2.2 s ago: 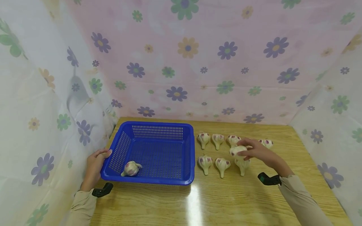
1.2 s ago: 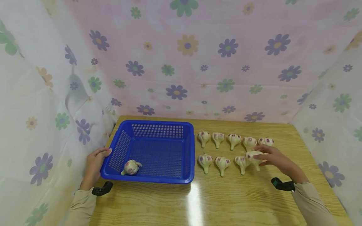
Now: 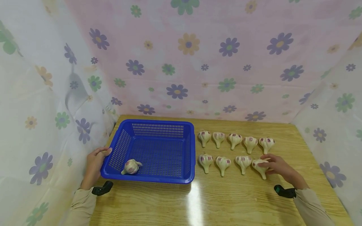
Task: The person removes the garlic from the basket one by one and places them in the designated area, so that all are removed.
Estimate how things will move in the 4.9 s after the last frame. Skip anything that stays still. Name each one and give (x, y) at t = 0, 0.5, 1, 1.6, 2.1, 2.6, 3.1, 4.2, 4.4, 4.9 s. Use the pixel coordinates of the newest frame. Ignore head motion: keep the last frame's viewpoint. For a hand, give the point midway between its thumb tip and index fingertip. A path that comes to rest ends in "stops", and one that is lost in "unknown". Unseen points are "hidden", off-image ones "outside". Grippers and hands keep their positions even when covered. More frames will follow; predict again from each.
right hand: (264, 161) (265, 161) (267, 157) (254, 144) (238, 141) (224, 140) (212, 139) (186, 139) (180, 139) (165, 146)

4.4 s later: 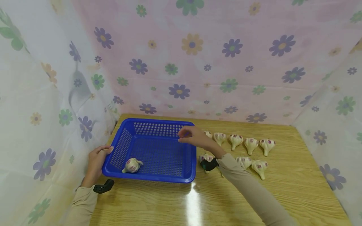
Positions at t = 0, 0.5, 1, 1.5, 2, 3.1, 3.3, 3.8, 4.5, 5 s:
white garlic bulb with purple marks: (132, 165) (132, 165) (132, 165) (132, 165) (131, 167) (143, 167) (149, 159) (165, 151) (196, 146) (216, 148)
right hand: (181, 139) (166, 145) (152, 151) (139, 160) (133, 167) (143, 169) (147, 164) (165, 154) (196, 150) (215, 153)

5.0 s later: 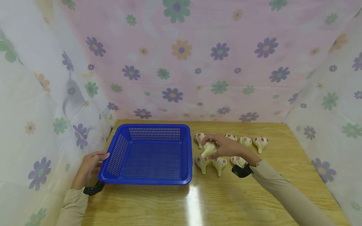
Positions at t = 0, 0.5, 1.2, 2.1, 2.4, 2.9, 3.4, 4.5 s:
white garlic bulb with purple marks: (210, 149) (226, 149) (245, 152) (267, 155) (272, 158) (272, 164) stops
right hand: (209, 153) (225, 153) (244, 155) (266, 157) (272, 160) (276, 165) (273, 162) (273, 159)

